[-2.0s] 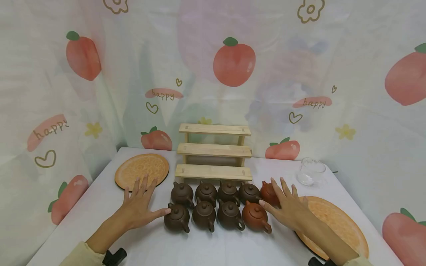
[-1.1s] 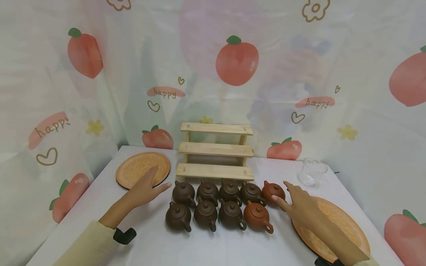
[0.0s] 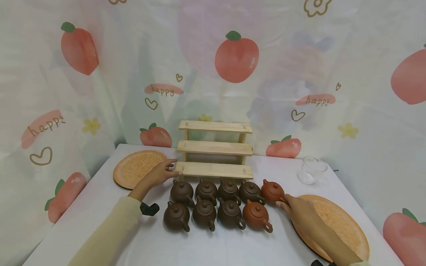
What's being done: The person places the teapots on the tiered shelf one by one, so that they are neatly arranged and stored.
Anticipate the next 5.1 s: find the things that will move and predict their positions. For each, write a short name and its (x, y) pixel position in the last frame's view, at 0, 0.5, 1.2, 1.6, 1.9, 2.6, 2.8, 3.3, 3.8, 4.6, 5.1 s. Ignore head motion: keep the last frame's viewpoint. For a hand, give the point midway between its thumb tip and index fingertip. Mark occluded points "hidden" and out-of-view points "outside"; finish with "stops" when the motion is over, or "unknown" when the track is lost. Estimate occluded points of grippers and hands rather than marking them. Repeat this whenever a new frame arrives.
red clay teapot: (272, 191) (272, 191) (273, 184) (274, 171) (271, 161) (257, 134) (252, 128) (244, 122) (240, 122) stops
right hand: (286, 205) (287, 204) (289, 197) (290, 184) (287, 173) (272, 144) (267, 138) (258, 129) (254, 129) (257, 134) (265, 164)

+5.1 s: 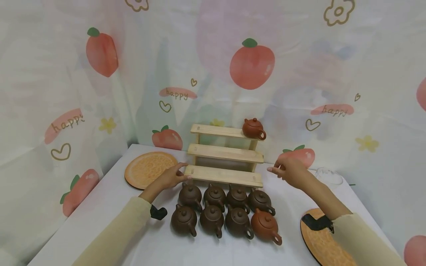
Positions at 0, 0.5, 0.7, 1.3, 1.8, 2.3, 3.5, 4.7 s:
dark brown clay teapot: (259, 201) (259, 201) (259, 201) (259, 200) (260, 200) (261, 200) (255, 181) (236, 134)
right hand: (277, 172) (277, 209) (277, 211) (276, 211) (278, 210) (279, 210) (272, 193) (251, 143)

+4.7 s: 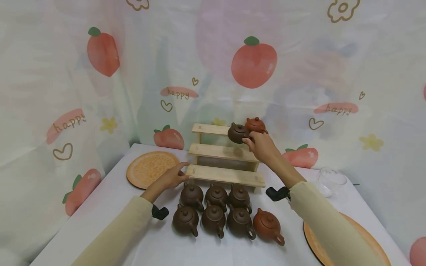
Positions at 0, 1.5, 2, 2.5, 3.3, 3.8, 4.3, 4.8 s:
dark brown clay teapot: (238, 134) (233, 126) stops
red clay teapot: (267, 225) (267, 225) (267, 225) (267, 225) (267, 225) (267, 225) (267, 223) (270, 209)
right hand: (253, 143) (250, 144) (277, 185) (287, 234) (281, 241) (282, 240) (285, 238) (288, 225)

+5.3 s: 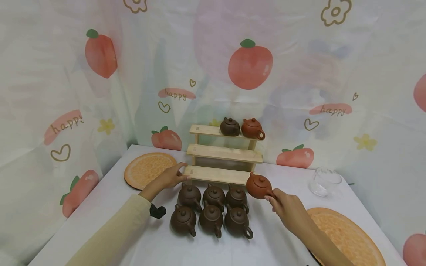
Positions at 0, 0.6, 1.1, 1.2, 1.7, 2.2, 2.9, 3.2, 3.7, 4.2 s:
red clay teapot: (259, 186) (237, 160) (216, 140) (214, 137) (211, 128) (208, 125) stops
right hand: (276, 200) (252, 173) (231, 150) (228, 147) (223, 136) (219, 132) (218, 131) (221, 139) (236, 162) (256, 201)

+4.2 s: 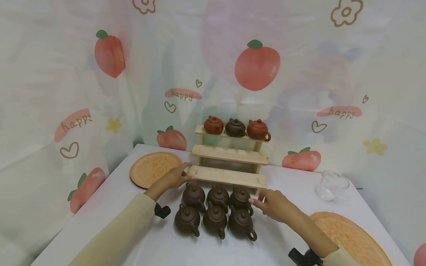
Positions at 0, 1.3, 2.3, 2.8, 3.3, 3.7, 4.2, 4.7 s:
dark brown clay teapot: (240, 198) (241, 199) (246, 197) (248, 179) (258, 155) (262, 152) stops
right hand: (260, 203) (257, 210) (263, 209) (265, 192) (273, 168) (275, 163) (274, 162) (275, 168)

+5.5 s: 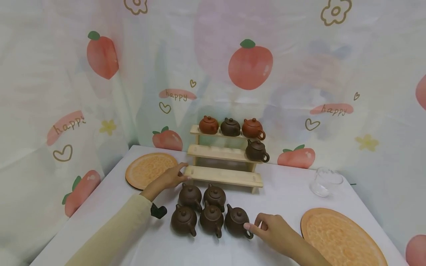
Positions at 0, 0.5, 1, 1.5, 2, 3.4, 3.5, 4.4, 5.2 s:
dark brown clay teapot: (237, 221) (237, 220) (238, 220) (244, 215) (243, 205) (231, 150) stops
right hand: (257, 226) (255, 234) (255, 232) (261, 227) (261, 217) (246, 161) (246, 160) (243, 157) (235, 204)

